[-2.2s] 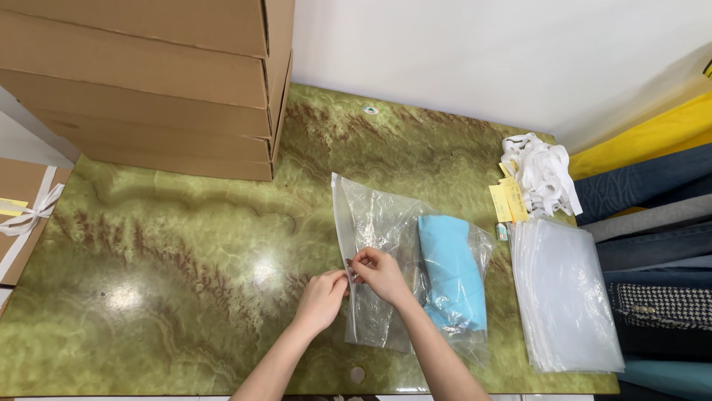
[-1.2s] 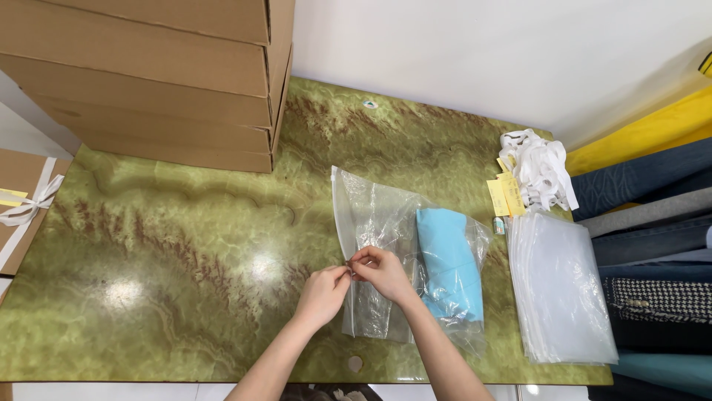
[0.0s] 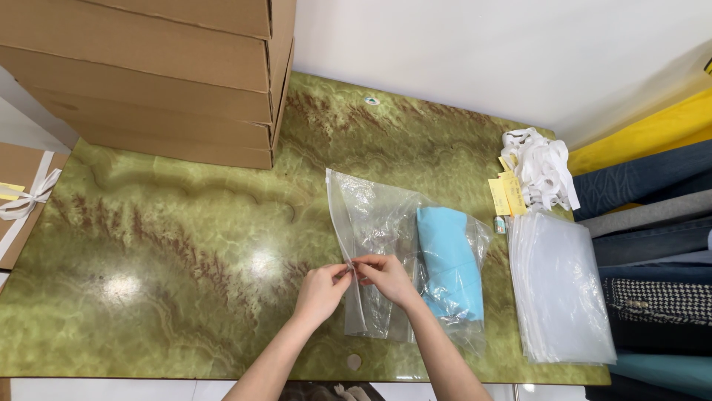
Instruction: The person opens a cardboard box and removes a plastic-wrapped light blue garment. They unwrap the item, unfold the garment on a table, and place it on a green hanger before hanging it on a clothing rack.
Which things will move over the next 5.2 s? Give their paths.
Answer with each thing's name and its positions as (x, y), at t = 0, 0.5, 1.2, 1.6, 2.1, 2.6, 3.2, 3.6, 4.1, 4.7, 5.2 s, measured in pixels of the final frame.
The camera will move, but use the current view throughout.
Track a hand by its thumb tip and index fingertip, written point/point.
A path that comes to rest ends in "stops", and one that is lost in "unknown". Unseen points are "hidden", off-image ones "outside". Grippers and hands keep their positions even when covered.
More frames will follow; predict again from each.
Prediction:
left hand: (351, 274)/(351, 269) (349, 275)/(348, 270) (349, 276)/(348, 272) (350, 278)/(347, 275) (348, 279)/(348, 276) (348, 283)/(348, 279) (347, 284)/(347, 280) (346, 283)/(347, 280) (343, 280)/(344, 281) (339, 280)/(335, 286) (333, 279)/(332, 290)
right hand: (357, 267)/(349, 261) (356, 268)/(347, 263) (356, 272)/(346, 264) (356, 273)/(346, 267) (356, 276)/(346, 268) (355, 277)/(346, 270) (354, 280)/(345, 271) (355, 282)/(347, 273) (346, 280)/(344, 270) (341, 288)/(341, 281) (340, 288)/(344, 284)

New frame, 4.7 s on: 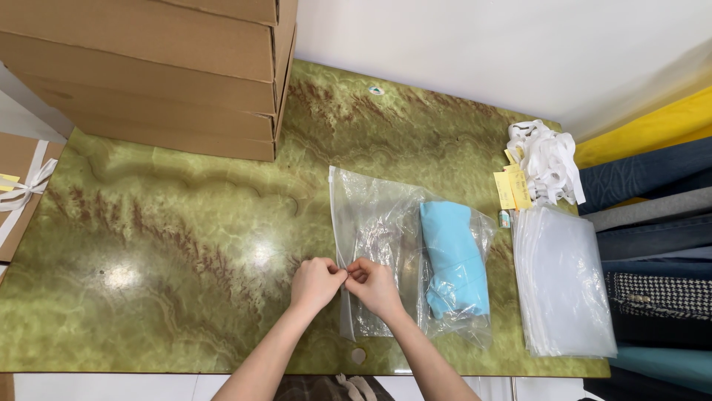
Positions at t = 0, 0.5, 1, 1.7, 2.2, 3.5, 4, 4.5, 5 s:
clear plastic zip bag: (406, 255) (407, 257) (408, 254) (399, 247) (413, 257) (406, 274) (406, 275) (403, 283) (395, 298)
left hand: (345, 272)/(340, 278) (338, 272)/(338, 282) (330, 272)/(331, 282) (331, 264)/(323, 271) (342, 253)/(340, 264) (316, 249)/(310, 270) (311, 252)/(304, 272) (338, 223)/(336, 218) (352, 197)/(348, 201)
right hand: (347, 281)/(347, 274) (346, 280)/(350, 276) (364, 271)/(363, 275) (395, 267)/(392, 272) (348, 254)/(363, 255) (432, 232)/(441, 250) (432, 238)/(442, 255) (397, 245)/(409, 261) (370, 248)/(389, 266)

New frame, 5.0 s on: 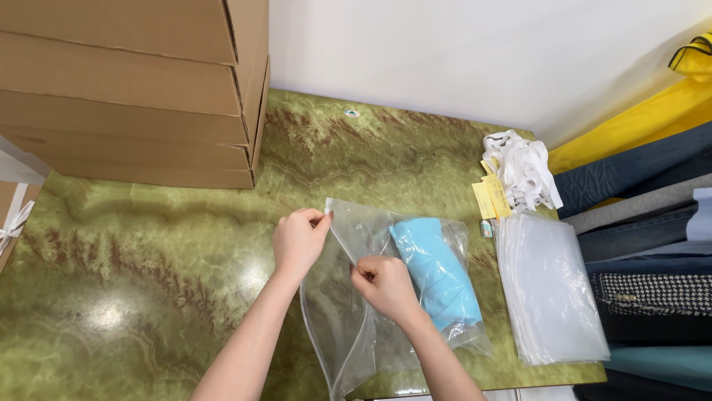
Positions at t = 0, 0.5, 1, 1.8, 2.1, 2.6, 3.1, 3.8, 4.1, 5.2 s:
clear plastic zip bag: (380, 317) (379, 321) (383, 316) (379, 318) (412, 297) (366, 289) (353, 294) (355, 298) (371, 309) (373, 287)
light blue garment: (436, 272) (436, 272) (436, 272) (436, 272) (436, 272) (455, 267) (451, 275) (391, 286) (318, 294) (230, 286)
left hand: (332, 219)/(328, 224) (329, 214)/(327, 222) (328, 241)/(316, 230) (357, 288)/(369, 288) (399, 271)/(415, 261) (412, 283)/(451, 253) (432, 296)/(475, 269) (395, 312)/(402, 270) (337, 318)/(311, 280) (233, 313)/(188, 288)
right hand: (352, 269)/(372, 285) (350, 274)/(370, 292) (358, 270)/(373, 287) (369, 265)/(390, 279) (365, 268)/(382, 288) (480, 258)/(477, 253) (469, 274)/(466, 274) (469, 278)/(466, 280) (469, 281)/(466, 281) (388, 271)/(408, 256)

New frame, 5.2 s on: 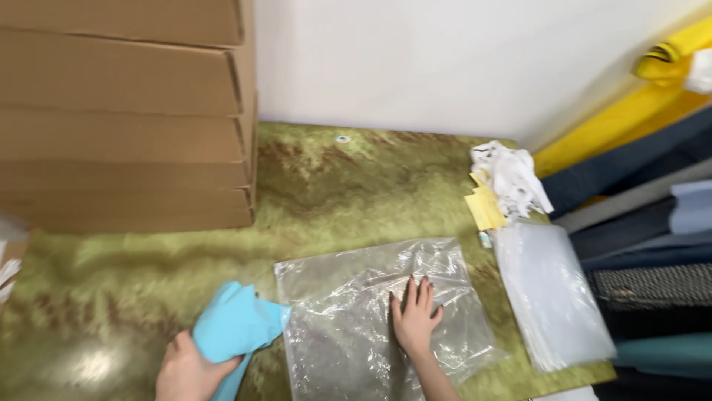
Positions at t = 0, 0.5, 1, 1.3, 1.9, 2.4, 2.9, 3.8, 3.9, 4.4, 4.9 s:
light blue garment: (235, 330) (235, 278) (362, 193) (355, 149) (348, 149) stops
left hand: (241, 360)/(191, 339) (233, 309)/(184, 275) (370, 188)/(353, 162) (360, 150)/(360, 126) (368, 185)/(358, 144) (299, 289)/(277, 278) (293, 294)/(295, 302) (308, 326)/(306, 340) (303, 336)/(308, 347) (289, 323)/(292, 340) (322, 299)/(313, 328)
right hand: (395, 296)/(412, 278) (396, 296)/(413, 278) (397, 292)/(417, 274) (391, 295)/(414, 277) (401, 285)/(421, 268) (400, 291)/(415, 272) (401, 293)/(414, 275) (304, 238)/(308, 240) (321, 226)/(316, 223) (437, 308)/(459, 290) (439, 319)/(458, 302)

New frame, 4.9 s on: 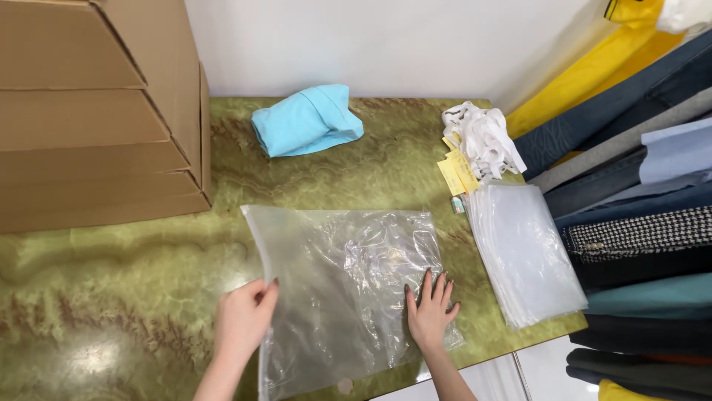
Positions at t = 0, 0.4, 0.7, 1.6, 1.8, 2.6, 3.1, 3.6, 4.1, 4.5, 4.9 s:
clear plastic zip bag: (350, 292) (383, 277) (394, 277) (380, 280) (403, 272) (521, 243) (516, 237) stops
light blue garment: (306, 121) (306, 121) (306, 121) (306, 121) (306, 121) (306, 121) (306, 121) (306, 121) (306, 121) (314, 151) (345, 224)
left hand: (275, 284)/(265, 314) (426, 264)/(421, 279) (456, 279)/(449, 284) (415, 293)/(402, 264) (408, 272)/(392, 250) (391, 283)/(379, 258) (386, 285)/(378, 260) (307, 253)/(294, 228) (304, 255)/(289, 225) (304, 246)/(289, 222) (299, 241)/(297, 232)
right hand: (409, 290)/(429, 272) (425, 290)/(431, 275) (491, 288)/(462, 280) (436, 287)/(451, 298) (467, 283)/(466, 290) (531, 255)/(534, 258) (495, 253)/(500, 256) (379, 196)/(389, 185) (301, 136)/(276, 98) (294, 156)/(302, 132) (332, 198)/(335, 200)

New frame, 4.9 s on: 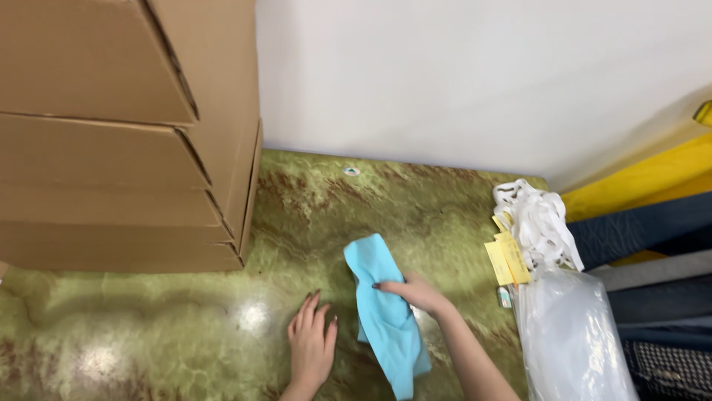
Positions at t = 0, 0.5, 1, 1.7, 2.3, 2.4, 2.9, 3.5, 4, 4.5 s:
light blue garment: (386, 312) (420, 361) (421, 361) (421, 356) (398, 366) (396, 367) (394, 362) (378, 360) (349, 365) (332, 353)
left hand: (334, 321)/(331, 308) (400, 370)/(394, 341) (422, 388)/(426, 359) outside/(434, 346) (331, 391)/(308, 352) (338, 380)/(315, 343) (336, 383)/(319, 334) (301, 394)/(270, 352) outside/(168, 395) (182, 389)/(154, 387)
right hand: (378, 286)/(378, 281) (439, 327)/(442, 314) (430, 357)/(439, 325) (440, 354)/(437, 336) (427, 364)/(429, 350) (421, 359)/(429, 342) (413, 357)/(427, 325) (427, 352)/(437, 321) (430, 337)/(442, 311) (330, 352)/(337, 327)

